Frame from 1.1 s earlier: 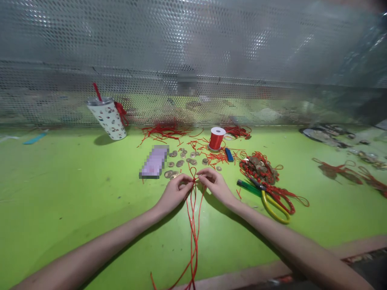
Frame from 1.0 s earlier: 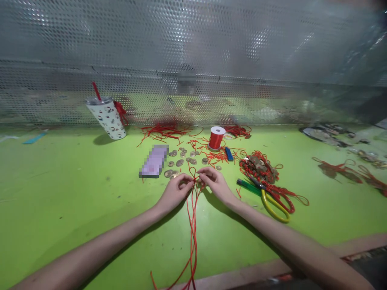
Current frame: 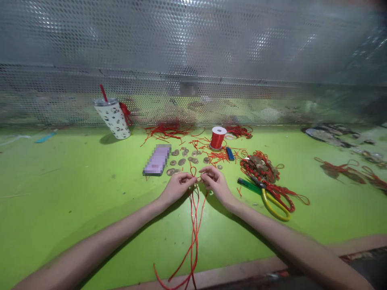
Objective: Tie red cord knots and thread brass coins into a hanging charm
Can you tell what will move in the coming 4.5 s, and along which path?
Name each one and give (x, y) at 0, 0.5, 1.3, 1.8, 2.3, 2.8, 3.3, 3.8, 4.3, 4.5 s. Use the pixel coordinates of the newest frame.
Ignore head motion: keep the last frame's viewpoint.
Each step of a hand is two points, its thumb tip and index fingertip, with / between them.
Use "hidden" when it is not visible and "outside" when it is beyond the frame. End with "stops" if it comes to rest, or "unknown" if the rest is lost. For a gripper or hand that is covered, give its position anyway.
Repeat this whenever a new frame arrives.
red knotted cord with loop: (195, 201) (196, 199) (191, 191) (182, 194) (190, 198) (195, 200) (188, 200) (187, 198) (205, 193) (206, 197)
left hand: (199, 179)/(196, 185) (200, 183)/(195, 184) (193, 171)/(188, 174) (187, 166)/(182, 170) (197, 175)/(193, 177) (198, 180)/(193, 178) (196, 178)/(192, 179) (196, 177)/(195, 179) (202, 197)/(207, 200) (217, 252)/(217, 250)
right hand: (200, 175)/(201, 174) (201, 172)/(202, 172) (189, 215)/(183, 216) (170, 282)/(165, 274) (197, 184)/(199, 173) (191, 188)/(193, 186) (190, 186)/(190, 186) (192, 183)/(191, 191) (204, 170)/(206, 180) (204, 170)/(207, 179)

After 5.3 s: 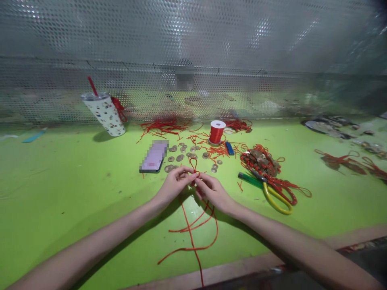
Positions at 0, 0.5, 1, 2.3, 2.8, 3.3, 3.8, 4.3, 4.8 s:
red knotted cord with loop: (198, 193) (199, 195) (199, 195) (195, 196) (198, 195) (193, 193) (193, 193) (193, 191) (190, 194)
left hand: (200, 175)/(195, 175) (199, 178)/(195, 181) (201, 180)/(196, 184) (196, 175)/(192, 184) (199, 179)/(193, 183) (197, 181)/(193, 183) (196, 181)/(192, 183) (196, 185)/(192, 184) (199, 186)/(194, 188)
right hand: (194, 178)/(193, 188) (201, 174)/(201, 168) (199, 178)/(201, 168) (196, 182)/(195, 182) (200, 176)/(201, 176) (222, 153)/(223, 154) (204, 189)/(199, 183) (248, 239)/(232, 229) (191, 183)/(190, 183)

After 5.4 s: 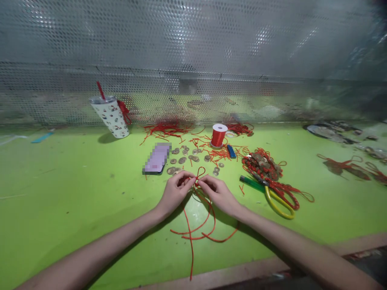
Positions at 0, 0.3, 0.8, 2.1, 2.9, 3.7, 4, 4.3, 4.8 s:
left hand: (196, 179)/(195, 180) (192, 176)/(192, 173) (196, 178)/(196, 177) (200, 180)/(197, 184) (198, 180)/(198, 183) (199, 178)/(195, 183) (200, 178)/(196, 182) (203, 183)/(197, 187) (200, 180)/(196, 183)
right hand: (198, 183)/(196, 187) (197, 184)/(196, 186) (198, 182)/(197, 180) (200, 178)/(200, 182) (201, 176)/(201, 180) (200, 179)/(202, 182) (201, 178)/(205, 183) (202, 176)/(204, 180) (196, 187)/(200, 192)

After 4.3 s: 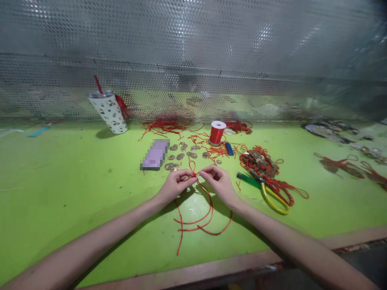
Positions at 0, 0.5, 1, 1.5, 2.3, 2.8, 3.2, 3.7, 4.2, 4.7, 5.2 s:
right hand: (199, 171)/(201, 176) (193, 182)/(197, 188) (195, 178)/(198, 184) (201, 172)/(200, 179) stops

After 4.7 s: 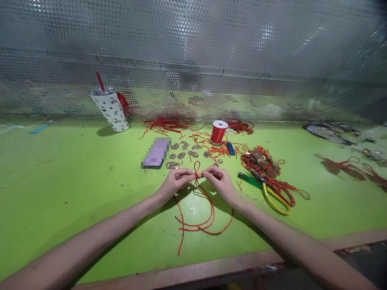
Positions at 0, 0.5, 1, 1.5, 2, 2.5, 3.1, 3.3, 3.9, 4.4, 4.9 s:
left hand: (197, 176)/(196, 180) (197, 176)/(195, 180) (199, 174)/(195, 180) (200, 176)/(198, 182) (199, 176)/(196, 179) (199, 176)/(195, 179) (223, 250)/(216, 251) (207, 195)/(207, 197) (197, 173)/(198, 170) (200, 176)/(197, 171) (198, 175)/(195, 171)
right hand: (202, 172)/(203, 179) (201, 172)/(203, 179) (201, 172)/(202, 179) (200, 175)/(199, 181) (202, 172)/(202, 179) (197, 176)/(199, 178) (205, 165)/(210, 171) (203, 166)/(206, 171) (197, 176)/(198, 171) (200, 173)/(202, 167) (198, 178)/(200, 173)

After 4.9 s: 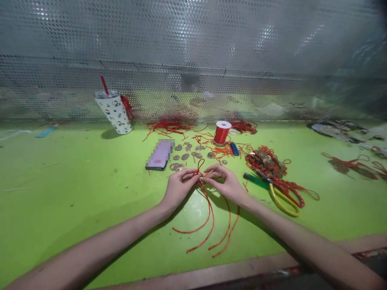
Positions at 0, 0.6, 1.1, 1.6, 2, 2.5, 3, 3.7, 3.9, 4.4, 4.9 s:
left hand: (203, 176)/(199, 172) (201, 173)/(198, 173) (201, 174)/(200, 178) (205, 181)/(201, 183) (200, 177)/(196, 173) (202, 178)/(198, 173) (201, 180)/(201, 169) (187, 175)/(186, 168) (164, 189)/(165, 183) (194, 195)/(197, 178) (209, 180)/(204, 177)
right hand: (203, 178)/(205, 174) (203, 178)/(203, 181) (206, 178)/(207, 179) (207, 180)/(207, 183) (204, 181)/(207, 183) (201, 180)/(203, 182) (202, 179)/(204, 182) (206, 174)/(209, 178) (206, 173)/(209, 177) (203, 179)/(207, 182) (204, 174)/(205, 176)

